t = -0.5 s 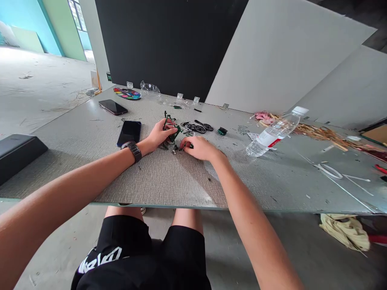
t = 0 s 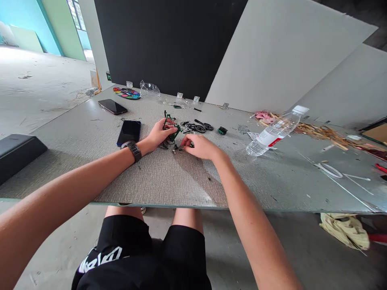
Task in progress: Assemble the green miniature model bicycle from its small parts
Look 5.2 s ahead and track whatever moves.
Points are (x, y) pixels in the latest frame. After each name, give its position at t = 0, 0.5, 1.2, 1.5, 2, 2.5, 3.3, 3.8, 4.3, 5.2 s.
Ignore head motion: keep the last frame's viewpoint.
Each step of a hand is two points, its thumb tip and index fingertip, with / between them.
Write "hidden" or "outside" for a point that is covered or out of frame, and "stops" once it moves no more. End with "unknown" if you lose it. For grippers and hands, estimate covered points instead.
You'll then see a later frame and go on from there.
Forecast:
small black screwdriver: (190, 144) (191, 145) (190, 146) (190, 146) (194, 136) (190, 133) (189, 134) hidden hidden (200, 142)
right hand: (187, 149)/(183, 147) (187, 150)/(184, 148) (186, 150)/(182, 149) (186, 149)/(182, 149) (187, 136)/(185, 136) (186, 131)/(182, 130) (185, 131)/(183, 129) (185, 129)/(187, 127) (186, 128)/(188, 125) (190, 144)/(194, 148)

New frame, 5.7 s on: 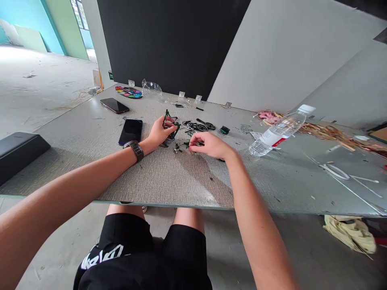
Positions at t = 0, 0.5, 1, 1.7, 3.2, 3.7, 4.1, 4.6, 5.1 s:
small black screwdriver: (198, 143) (195, 135) stops
left hand: (176, 127)/(173, 123) (183, 132)/(180, 127) (183, 138)/(182, 127) stops
right hand: (188, 149)/(190, 148) (186, 133)/(187, 133) (188, 130)/(188, 130) (187, 131)/(187, 130) (190, 127)/(188, 127) (185, 132)/(185, 129) (185, 131)/(185, 129) (184, 133)/(188, 132) (183, 133)/(189, 133)

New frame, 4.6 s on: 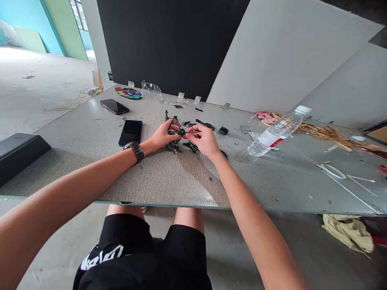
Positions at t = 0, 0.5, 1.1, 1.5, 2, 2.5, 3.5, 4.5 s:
small black screwdriver: (195, 135) (195, 135) (196, 135) (195, 135) (196, 135) (196, 135) (222, 171) (219, 173)
right hand: (183, 134)/(187, 132) (183, 134)/(189, 133) (184, 134)/(188, 134) (183, 135)/(187, 134) (183, 132)/(187, 134) (183, 132)/(187, 134) (218, 170)/(213, 168) (215, 171)/(210, 171)

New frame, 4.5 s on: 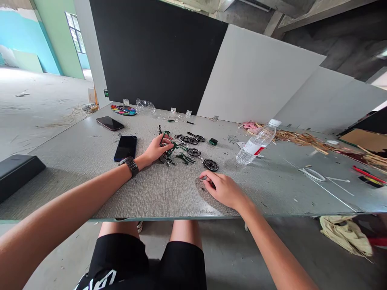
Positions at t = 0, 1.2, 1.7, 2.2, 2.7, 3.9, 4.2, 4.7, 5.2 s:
small black screwdriver: (209, 182) (208, 181) (208, 181) (207, 181) (181, 143) (179, 144) (180, 145) (181, 144) (190, 145)
right hand: (206, 180)/(201, 180) (205, 179)/(201, 179) (205, 179)/(200, 181) (204, 179)/(200, 180) (178, 142)/(176, 143) (176, 143)/(174, 141) (175, 142)/(175, 142) (175, 142)/(176, 141) (186, 143)/(183, 144)

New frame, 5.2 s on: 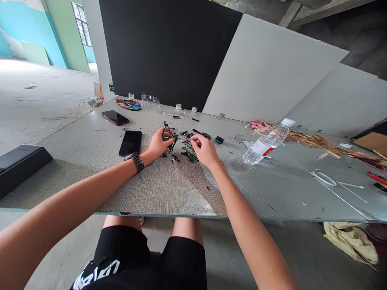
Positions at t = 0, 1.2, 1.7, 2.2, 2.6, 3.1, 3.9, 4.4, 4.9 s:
small black screwdriver: (197, 143) (187, 143) (188, 142) (191, 141) (188, 144) (184, 146) (187, 152) (186, 152) (187, 148)
left hand: (174, 139)/(170, 135) (180, 146)/(178, 137) (179, 147)/(178, 137) (179, 146)/(177, 136) (172, 140)/(168, 133) stops
right hand: (192, 141)/(189, 141) (180, 142)/(181, 141) (181, 143)/(182, 141) (185, 138)/(185, 140) (187, 141)/(184, 142) (181, 148)/(175, 148) (182, 155)/(177, 155) (182, 155)/(175, 157) (181, 148)/(175, 150)

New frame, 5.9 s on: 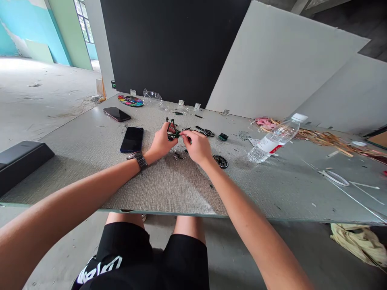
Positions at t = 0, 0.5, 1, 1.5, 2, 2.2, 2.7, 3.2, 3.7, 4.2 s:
small black screwdriver: (187, 139) (188, 137) (187, 146) (184, 150) (192, 138) (193, 137) (192, 137) (189, 138) (186, 145) (175, 151)
left hand: (176, 140)/(174, 131) (174, 139)/(172, 130) (171, 137)/(167, 128) (171, 136)/(167, 129) (174, 138)/(170, 129) (175, 138)/(171, 130) (177, 139)/(173, 130) (178, 140)/(175, 131) (171, 136)/(166, 128) (171, 136)/(166, 128)
right hand: (184, 136)/(179, 135) (186, 134)/(181, 133) (185, 146)/(180, 147) (175, 155)/(179, 155) (184, 135)/(186, 141) (184, 134)/(186, 137) (182, 136)/(183, 135) (181, 137)/(181, 136) (192, 145)/(183, 145) (186, 145)/(180, 143)

